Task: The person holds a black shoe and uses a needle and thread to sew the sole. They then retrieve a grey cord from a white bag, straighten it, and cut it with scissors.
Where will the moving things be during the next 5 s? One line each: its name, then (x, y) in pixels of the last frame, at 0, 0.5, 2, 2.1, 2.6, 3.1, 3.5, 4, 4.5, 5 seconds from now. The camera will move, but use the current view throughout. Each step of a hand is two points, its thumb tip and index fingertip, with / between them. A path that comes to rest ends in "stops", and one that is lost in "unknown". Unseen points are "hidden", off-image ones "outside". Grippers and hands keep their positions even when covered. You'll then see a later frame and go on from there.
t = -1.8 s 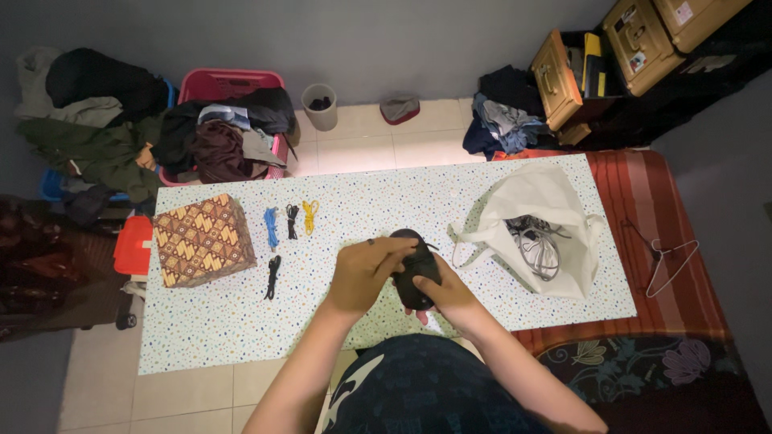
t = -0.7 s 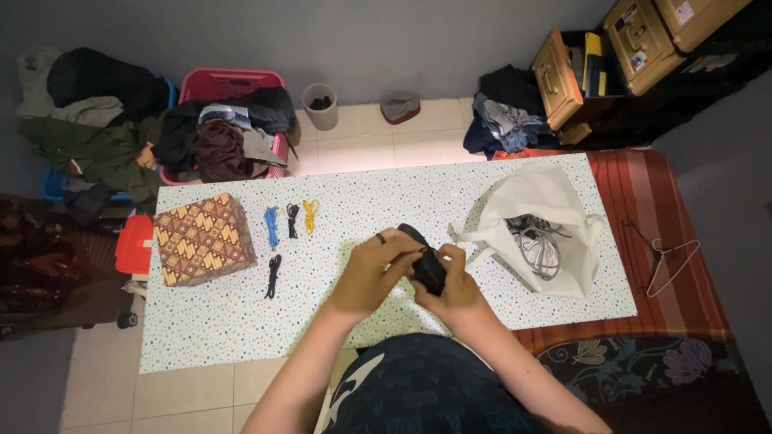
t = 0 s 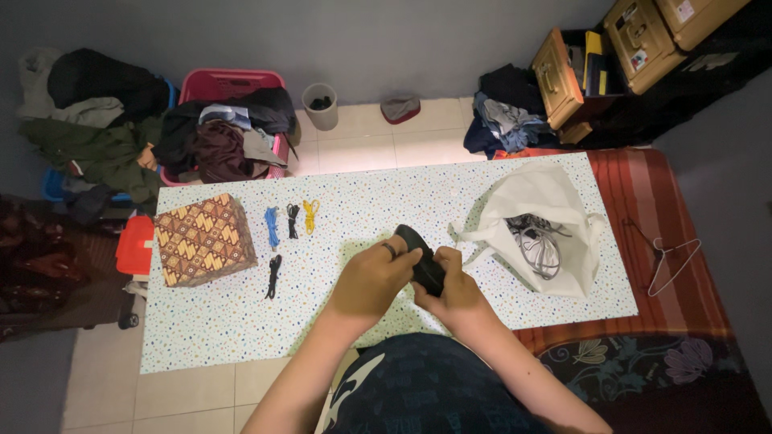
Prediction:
left hand: (408, 273)/(417, 255) (406, 267)/(412, 252) (417, 266)/(419, 255) (417, 267)/(422, 257) (419, 282)/(419, 271) (416, 281)/(411, 279) (424, 272)/(417, 264) (421, 269)/(419, 266) (423, 268)/(421, 262) (410, 271)/(420, 267)
right hand: (415, 291)/(441, 253) (415, 292)/(439, 255) (415, 285)/(442, 247) (417, 283)/(443, 246) (420, 285)/(446, 247) (414, 290)/(441, 252) (416, 288)/(439, 252) (414, 290)/(435, 254) (417, 291)/(431, 254) (414, 294)/(427, 259)

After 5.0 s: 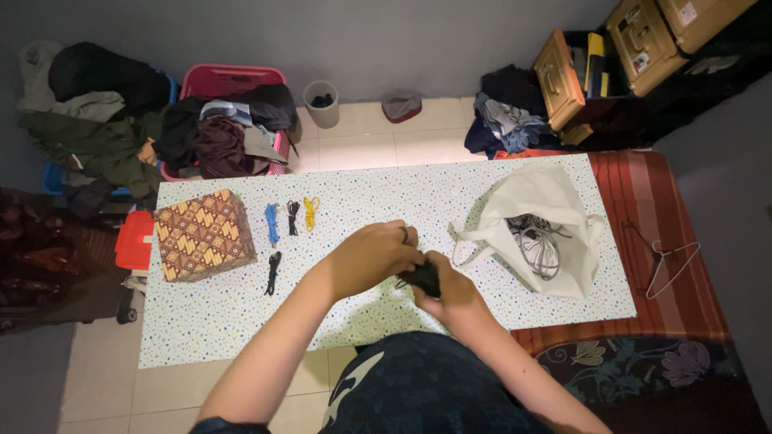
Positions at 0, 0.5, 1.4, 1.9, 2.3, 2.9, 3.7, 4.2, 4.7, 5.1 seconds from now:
black computer mouse with wrapped cord: (423, 275) (410, 290) (417, 271) (419, 277) (426, 298) (413, 300) (423, 281) (425, 272) (425, 277) (424, 282)
left hand: (410, 269)/(420, 266) (411, 281)/(418, 278) (395, 230)/(397, 228) (406, 244)/(405, 236) (411, 250)/(422, 254) (412, 265)/(417, 272) (405, 258)/(408, 257) (421, 263)/(418, 249) (411, 254)/(414, 249) (406, 253)/(413, 247)
right hand: (414, 292)/(427, 258) (414, 315)/(415, 273) (431, 290)/(427, 251) (408, 316)/(430, 248) (426, 329)/(437, 272) (415, 332)/(429, 275) (416, 308)/(432, 264) (413, 294)/(431, 255) (422, 279)/(431, 256) (426, 274)/(425, 251)

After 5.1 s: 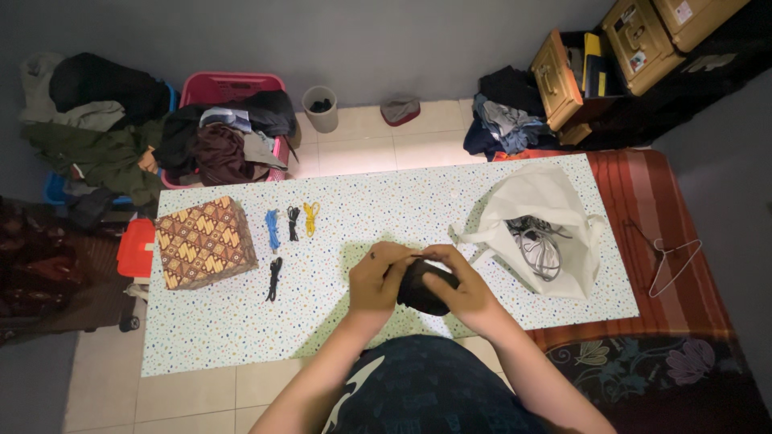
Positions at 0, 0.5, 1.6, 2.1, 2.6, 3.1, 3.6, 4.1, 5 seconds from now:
black computer mouse with wrapped cord: (423, 286) (419, 281) (411, 289) (423, 298) (431, 287) (425, 293) (410, 292) (406, 298) (402, 291)
left hand: (404, 257)/(411, 251) (399, 253)/(402, 244) (409, 252)/(412, 248) (427, 265)/(429, 257) (443, 311)/(436, 254) (420, 275)/(428, 257) (406, 270)/(410, 249) (402, 272)/(408, 250) (394, 265)/(397, 245)
right hand: (425, 277)/(424, 254) (412, 281)/(421, 252) (429, 268)/(425, 261) (441, 254)/(436, 263) (458, 244)/(443, 248) (451, 251)/(444, 261) (441, 273)/(438, 276) (445, 288)/(435, 284) (434, 281)/(434, 280)

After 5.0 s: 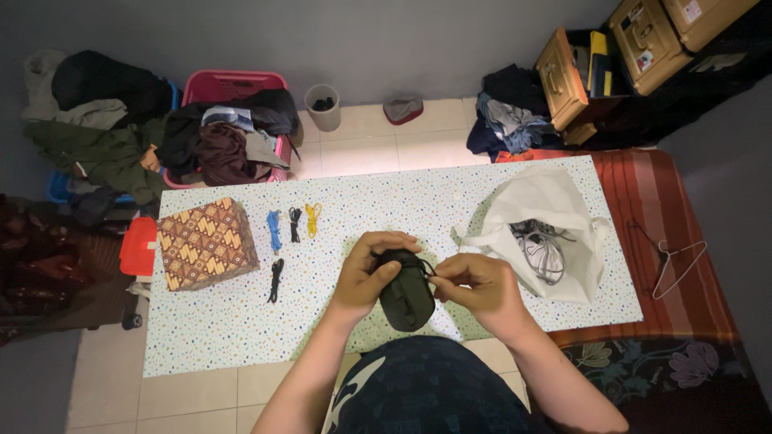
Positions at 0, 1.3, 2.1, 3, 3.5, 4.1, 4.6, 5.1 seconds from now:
black computer mouse with wrapped cord: (405, 291) (407, 305) (407, 285) (404, 274) (397, 265) (396, 266) (400, 267) (405, 269)
left hand: (397, 265)/(400, 244) (402, 280)/(408, 272) (412, 332)/(418, 255) (424, 311)/(416, 251) (414, 297)/(403, 240) (407, 298)/(401, 240) (423, 297)/(402, 240) (429, 302)/(406, 244)
right hand: (437, 281)/(437, 280) (435, 289)/(433, 272) (432, 279)/(435, 274) (423, 284)/(430, 277) (428, 277)/(424, 277) (421, 277)/(426, 274) (425, 271)/(428, 260) (425, 272)/(430, 265)

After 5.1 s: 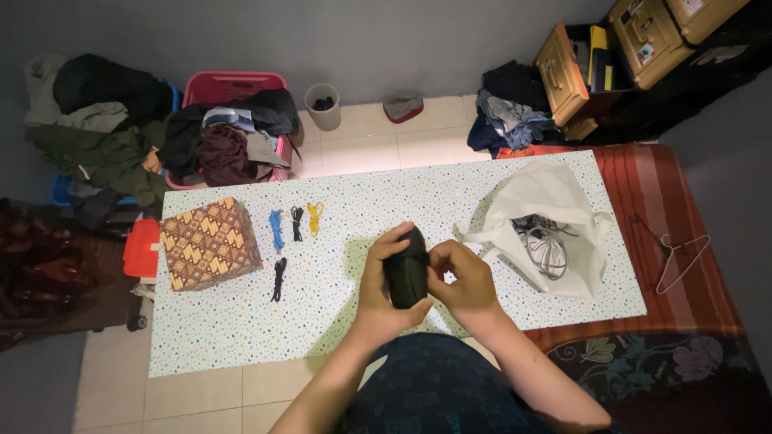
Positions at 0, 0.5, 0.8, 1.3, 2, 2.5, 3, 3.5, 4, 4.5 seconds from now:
left hand: (430, 300)/(406, 242) (435, 294)/(410, 244) (400, 282)/(392, 231) (428, 290)/(406, 237) (407, 282)/(395, 230) (428, 293)/(403, 239) (420, 291)/(397, 234) (404, 299)/(400, 237) (422, 304)/(412, 243) (424, 297)/(409, 242)
right hand: (426, 270)/(432, 263) (431, 262)/(432, 254) (424, 271)/(419, 260) (428, 265)/(431, 256) (425, 267)/(420, 261) (427, 269)/(428, 262) (430, 271)/(427, 261) (427, 276)/(429, 264) (436, 277)/(441, 263) (448, 262)/(442, 272)

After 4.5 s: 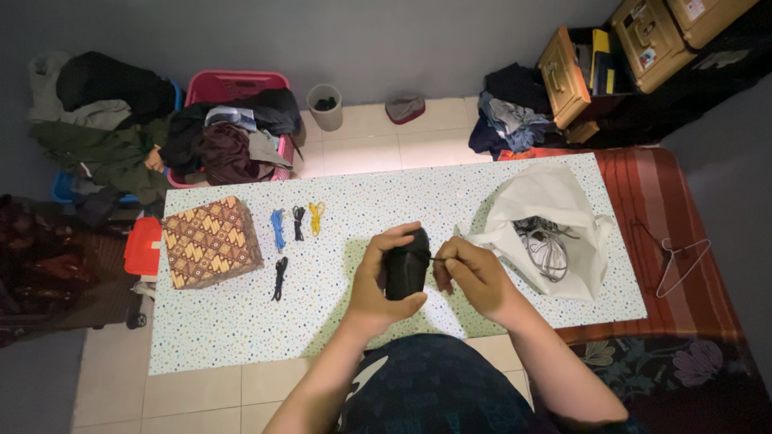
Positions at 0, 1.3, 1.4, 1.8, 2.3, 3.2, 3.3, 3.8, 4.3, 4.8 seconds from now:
black computer mouse with wrapped cord: (407, 265) (409, 285) (406, 284) (405, 281) (398, 278) (423, 275) (421, 269) (395, 268) (381, 276) (334, 270)
left hand: (426, 297)/(412, 241) (432, 319)/(417, 260) (427, 315)/(410, 258) (430, 315)/(407, 242) (402, 301)/(408, 242) (399, 268)/(399, 243) (398, 269)/(396, 244) (409, 292)/(371, 252) (392, 301)/(367, 262) (343, 291)/(319, 268)
right hand: (450, 261)/(444, 272) (442, 256)/(438, 271) (441, 258)/(436, 273) (428, 282)/(425, 269) (421, 287)/(424, 266) (444, 241)/(421, 251) (451, 236)/(431, 244) (421, 245)/(413, 239) (403, 261)/(399, 248) (403, 281)/(403, 263)

